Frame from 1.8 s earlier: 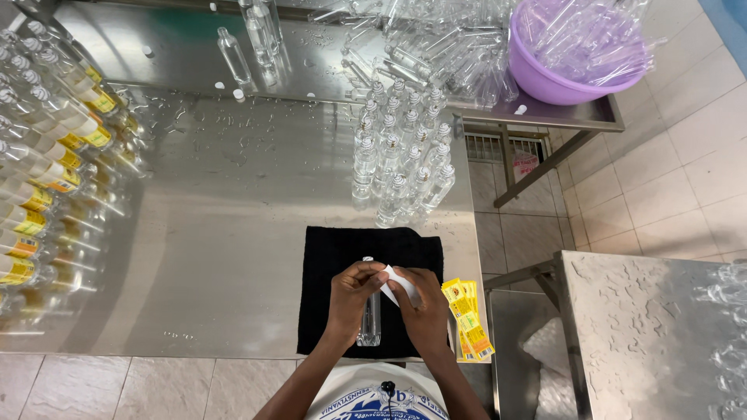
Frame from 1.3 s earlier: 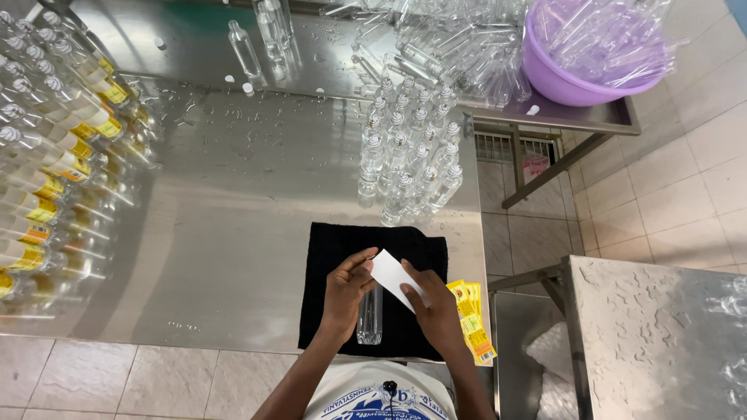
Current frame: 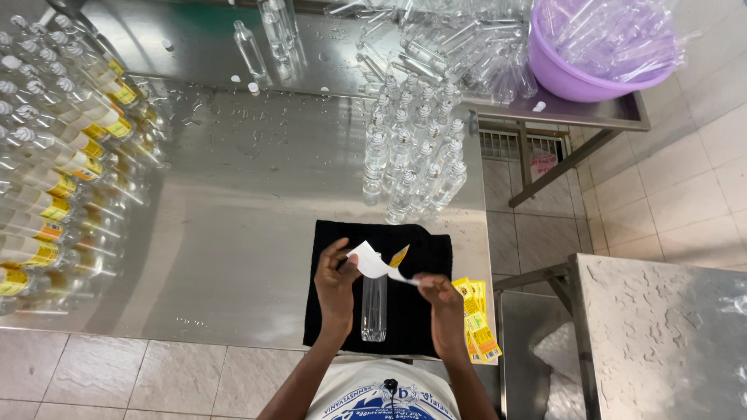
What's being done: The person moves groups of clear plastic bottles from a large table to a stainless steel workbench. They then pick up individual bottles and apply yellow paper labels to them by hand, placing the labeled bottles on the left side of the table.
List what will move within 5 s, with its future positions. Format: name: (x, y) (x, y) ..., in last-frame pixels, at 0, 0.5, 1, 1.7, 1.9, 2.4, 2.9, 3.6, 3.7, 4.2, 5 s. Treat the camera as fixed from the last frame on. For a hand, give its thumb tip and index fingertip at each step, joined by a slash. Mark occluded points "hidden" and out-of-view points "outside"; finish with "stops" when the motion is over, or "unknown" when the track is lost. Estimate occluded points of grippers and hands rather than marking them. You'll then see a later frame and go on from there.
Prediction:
clear plastic bottle: (373, 300) (373, 300) (373, 300) (373, 300) (373, 300) (373, 300) (373, 300) (373, 300) (373, 300) (373, 300) (333, 281)
yellow paper label: (392, 266) (392, 286) (404, 299) (415, 266) (419, 260) (374, 254) (378, 298) (374, 317) (374, 317) (377, 317) (363, 302)
white backing paper strip: hidden hidden (393, 276) (317, 254) (310, 256) stops
left hand: (355, 257)/(345, 241) (391, 272)/(387, 251) (403, 280)/(405, 266) (283, 234)/(283, 234) (351, 256)/(341, 243) (356, 260)/(357, 262) (357, 306)/(360, 305) (358, 321)/(359, 327) (357, 321)/(358, 325) (364, 321)/(363, 327) (347, 287)/(349, 273)
right hand: (420, 286)/(421, 284) (406, 281)/(404, 276) (404, 279)/(398, 275) (447, 272)/(444, 269) (429, 267)/(426, 263) (359, 279)/(363, 265) (394, 307)/(393, 313) (389, 322)/(390, 323) (389, 321)/(390, 323) (372, 324)/(393, 318) (347, 337)/(385, 293)

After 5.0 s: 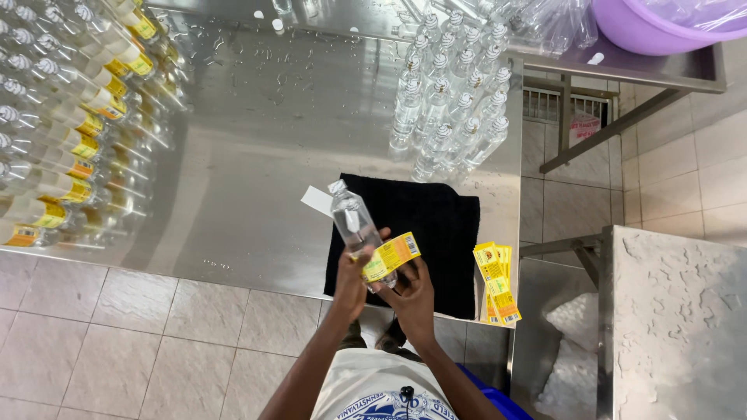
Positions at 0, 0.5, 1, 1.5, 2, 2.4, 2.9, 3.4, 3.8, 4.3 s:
clear plastic bottle: (360, 233) (300, 235) (224, 217) (203, 218) stops
clear plastic bottle: (433, 152) (433, 152) (433, 152) (433, 153) (407, 249) stops
yellow paper label: (389, 257) (336, 261) (255, 234) (224, 223) stops
yellow paper label: hidden hidden hidden hidden hidden (498, 257) (495, 259) (493, 259) (497, 257) (462, 272)
left hand: (375, 241)/(376, 226) (323, 249)/(326, 221) (250, 223)/(245, 212) (228, 216)/(191, 211) (315, 245)/(289, 239) (455, 269)/(459, 255) (481, 280)/(481, 263) (460, 255)/(456, 242) (444, 266)/(445, 258) (451, 234)/(454, 231)
right hand: (371, 289)/(411, 249) (324, 273)/(338, 235) (389, 208)/(396, 198) (419, 150)/(438, 158) (395, 252)/(419, 254) (485, 265)/(495, 262) (482, 268)/(490, 274) (485, 272)/(496, 261) (491, 270)/(492, 268) (466, 256)/(466, 247)

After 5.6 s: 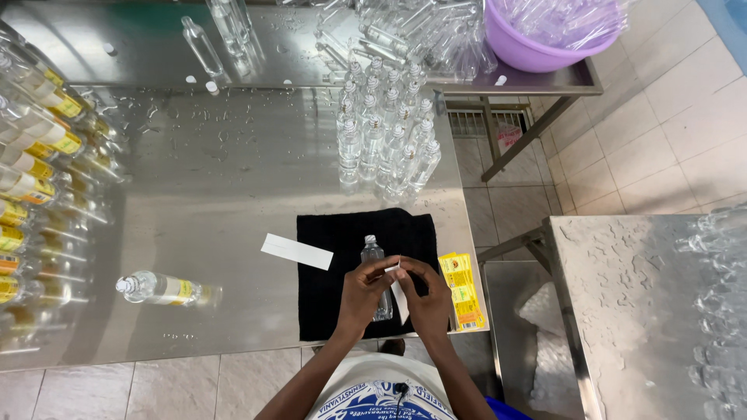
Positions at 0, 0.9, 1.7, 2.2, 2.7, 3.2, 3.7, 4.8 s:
yellow paper label: (399, 292) (392, 282) (391, 298) (364, 274) (389, 264) (368, 273) (377, 294) (382, 298)
white backing paper strip: hidden hidden (379, 287) (301, 268) (284, 272) stops
left hand: (401, 270)/(402, 255) (389, 271)/(384, 252) (393, 293)/(384, 264) (274, 256)/(288, 250) (375, 289)/(366, 264) (358, 274)/(359, 279) (374, 300)/(374, 299) (372, 300)/(367, 302)
right hand: (400, 271)/(400, 264) (413, 278)/(411, 268) (389, 287)/(384, 280) (399, 282)/(396, 276) (404, 270)/(401, 267) (392, 300)/(383, 307) (405, 298)/(402, 305) (395, 298)/(397, 307)

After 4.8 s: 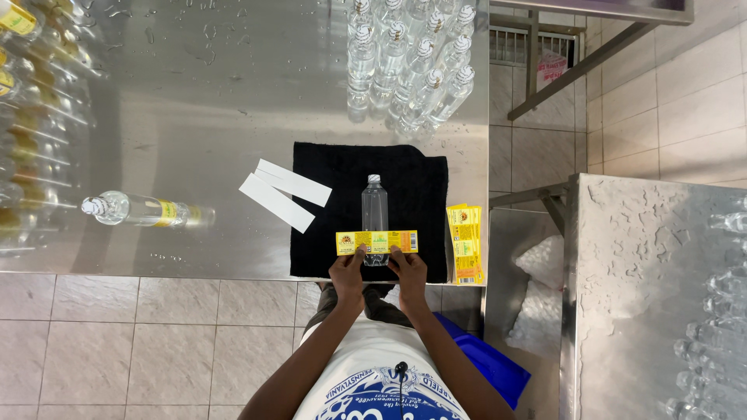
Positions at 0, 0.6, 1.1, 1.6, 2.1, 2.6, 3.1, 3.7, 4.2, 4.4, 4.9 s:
clear plastic bottle: (375, 220) (362, 206) (253, 226) (166, 240) (152, 243) stops
clear plastic bottle: (421, 102) (421, 102) (421, 102) (421, 102) (413, 126) (373, 221) stops
yellow paper label: (377, 241) (383, 226) (295, 235) (210, 245) (182, 240) stops
yellow paper label: hidden hidden hidden hidden hidden hidden (464, 223) (466, 226) (438, 243) (404, 232) (355, 247)
left hand: (366, 243)/(361, 244) (386, 237)/(354, 221) (302, 244)/(290, 215) (211, 243)/(203, 237) (187, 235)/(167, 227) (246, 278)/(215, 272) (427, 247)/(425, 231) (467, 234)/(453, 217) (422, 224)/(421, 221) (390, 228)/(394, 226) (345, 237)/(351, 227)
right hand: (390, 244)/(392, 253) (363, 251)/(408, 228) (290, 270)/(293, 229) (393, 128)/(428, 117) (397, 132)/(427, 126) (368, 231)/(389, 224) (453, 238)/(465, 232) (469, 239)/(468, 239) (441, 245)/(461, 221) (397, 242)/(415, 214) (343, 252)/(354, 223)

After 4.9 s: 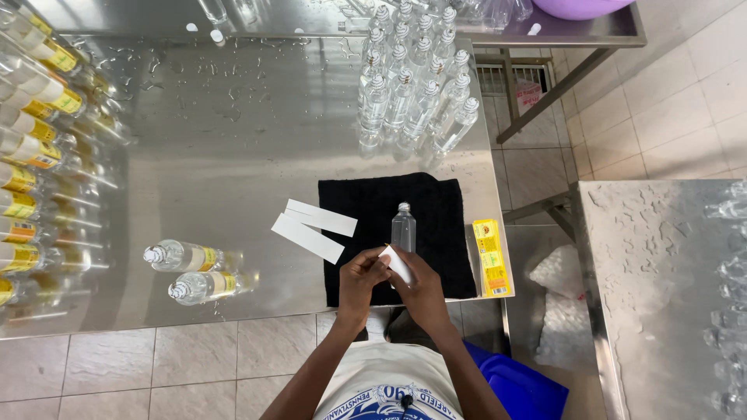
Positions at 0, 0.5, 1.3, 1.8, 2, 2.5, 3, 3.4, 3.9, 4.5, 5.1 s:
yellow paper label: (397, 265) (406, 263) (445, 244) (442, 244) (428, 241) (430, 249) (407, 255) (441, 225) (423, 228) (406, 245) (402, 263)
white backing paper strip: hidden hidden hidden hidden hidden (408, 243) (379, 242) (312, 235) stops
left hand: (388, 257)/(390, 247) (398, 255)/(400, 246) (400, 226)/(397, 217) (438, 225)/(425, 210) (395, 232)/(399, 225) (432, 240)/(426, 219) (368, 226)/(386, 220) (278, 217)/(263, 227) (416, 233)/(419, 225) (397, 247)/(392, 244) (393, 265)/(388, 267)
right hand: (387, 271)/(393, 243) (398, 268)/(399, 245) (476, 256)/(464, 249) (453, 237)/(453, 242) (451, 230)/(444, 225) (423, 242)/(417, 235) (417, 247)/(413, 239) (462, 230)/(461, 225) (435, 224)/(433, 216) (421, 254)/(419, 260) (417, 266)/(417, 276)

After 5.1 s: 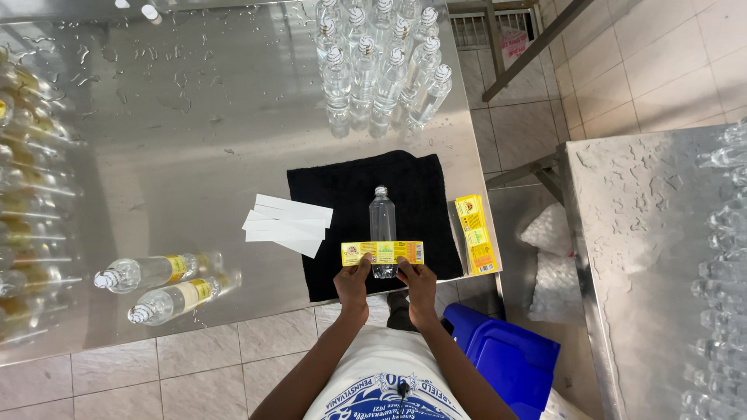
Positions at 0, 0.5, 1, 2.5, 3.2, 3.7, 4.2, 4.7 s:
clear plastic bottle: (383, 232) (383, 232) (378, 228) (230, 305) (223, 300) stops
clear plastic bottle: (431, 97) (431, 97) (431, 97) (427, 100) (387, 234) stops
yellow paper label: (382, 252) (382, 254) (386, 249) (251, 297) (244, 289) stops
yellow paper label: hidden hidden hidden hidden (482, 227) (482, 227) (479, 217) (461, 232)
left hand: (373, 255)/(369, 256) (375, 256)/(370, 259) (370, 257)/(339, 250) (259, 297)/(224, 294) (294, 310)/(280, 318) (379, 265)/(372, 258) (381, 258)/(380, 250) (414, 240)/(409, 226)
right hand: (396, 254)/(398, 264) (396, 255)/(398, 266) (376, 263)/(398, 247) (404, 111)/(446, 93) (374, 249)/(395, 241) (460, 221)/(468, 219) (471, 219)/(472, 223) (453, 225)/(456, 231)

